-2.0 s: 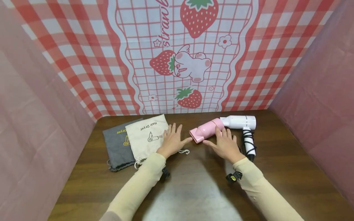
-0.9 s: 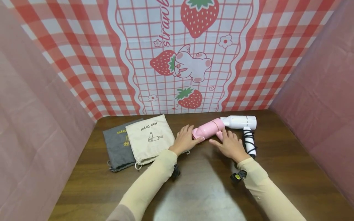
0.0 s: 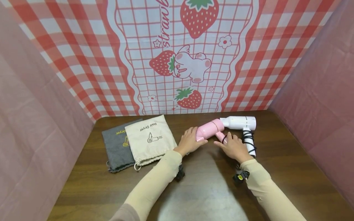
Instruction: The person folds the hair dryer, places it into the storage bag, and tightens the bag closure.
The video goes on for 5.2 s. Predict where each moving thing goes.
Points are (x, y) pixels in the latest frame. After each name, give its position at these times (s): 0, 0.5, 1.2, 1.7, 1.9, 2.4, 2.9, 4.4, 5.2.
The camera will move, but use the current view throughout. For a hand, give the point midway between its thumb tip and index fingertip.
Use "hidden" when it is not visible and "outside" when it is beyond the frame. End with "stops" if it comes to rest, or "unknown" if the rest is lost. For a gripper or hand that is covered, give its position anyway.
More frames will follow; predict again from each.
pink folding hair dryer: (210, 130) (211, 130) (210, 131) (207, 131) (205, 131) (202, 126) (198, 126) (184, 133) (179, 139)
left hand: (205, 133) (205, 133) (205, 134) (203, 134) (200, 134) (196, 129) (193, 130) (182, 131) (182, 128)
right hand: (225, 137) (226, 139) (226, 141) (223, 141) (220, 140) (222, 134) (217, 142) (206, 147) (203, 151)

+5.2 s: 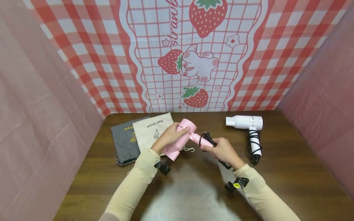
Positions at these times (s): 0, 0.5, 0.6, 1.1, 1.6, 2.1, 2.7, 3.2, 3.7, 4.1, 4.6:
pink folding hair dryer: (185, 136) (184, 137) (184, 137) (185, 138) (185, 138) (188, 140) (189, 140) (190, 140) (191, 142) stops
right hand: (208, 149) (207, 150) (207, 150) (206, 147) (205, 148) (203, 140) stops

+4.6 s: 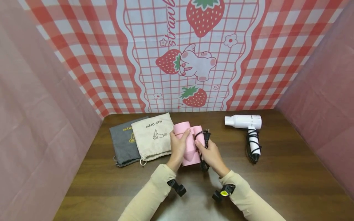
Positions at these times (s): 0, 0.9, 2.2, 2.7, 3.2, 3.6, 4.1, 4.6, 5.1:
left hand: (186, 128) (185, 127) (180, 130) (176, 135) (172, 140) (169, 144) (169, 151) (168, 149) (168, 147)

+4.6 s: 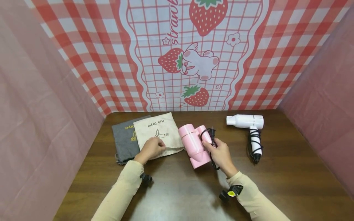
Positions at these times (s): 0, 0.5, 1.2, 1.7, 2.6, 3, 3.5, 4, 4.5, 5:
pink folding hair dryer: (196, 145) (197, 146) (195, 147) (192, 150) (191, 156) (190, 158) (188, 159) stops
cream drawstring storage bag: (158, 134) (158, 134) (159, 133) (162, 133) (168, 135) (168, 136) (170, 136) (173, 135) stops
left hand: (169, 148) (169, 146) (173, 136) (178, 128) (187, 132) (189, 132) (193, 131) (197, 133) (189, 142) (187, 143)
right hand: (208, 141) (207, 142) (206, 143) (203, 146) (200, 150) (198, 151) (195, 151) (193, 153) (198, 154) (199, 154)

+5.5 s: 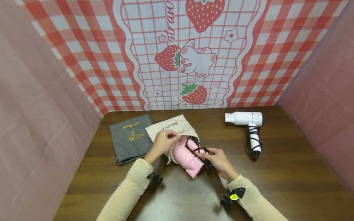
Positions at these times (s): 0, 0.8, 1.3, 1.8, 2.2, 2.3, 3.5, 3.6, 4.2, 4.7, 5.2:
pink folding hair dryer: (189, 157) (188, 154) (188, 153) (188, 151) (185, 151) (185, 151) (183, 148) (184, 148) (180, 151) stops
left hand: (183, 136) (185, 137) (189, 137) (192, 139) (189, 138) (187, 137) (185, 140) (185, 140) (186, 142) stops
right hand: (202, 153) (202, 152) (200, 149) (198, 146) (195, 145) (195, 145) (185, 139) (185, 140) (194, 144) (196, 142) (196, 140)

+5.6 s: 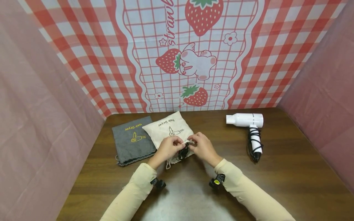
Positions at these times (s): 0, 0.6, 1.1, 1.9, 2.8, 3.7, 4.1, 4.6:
pink folding hair dryer: (180, 151) (180, 151) (180, 151) (180, 151) (173, 152) (188, 132) (184, 131) (188, 139)
cream drawstring storage bag: (170, 134) (170, 134) (170, 133) (170, 135) (172, 136) (187, 146) (187, 145) (189, 152)
left hand: (187, 145) (184, 147) (173, 150) (165, 156) (161, 154) (163, 134) (162, 134) (163, 144)
right hand: (192, 143) (195, 140) (199, 139) (198, 139) (201, 149) (216, 130) (216, 130) (224, 141)

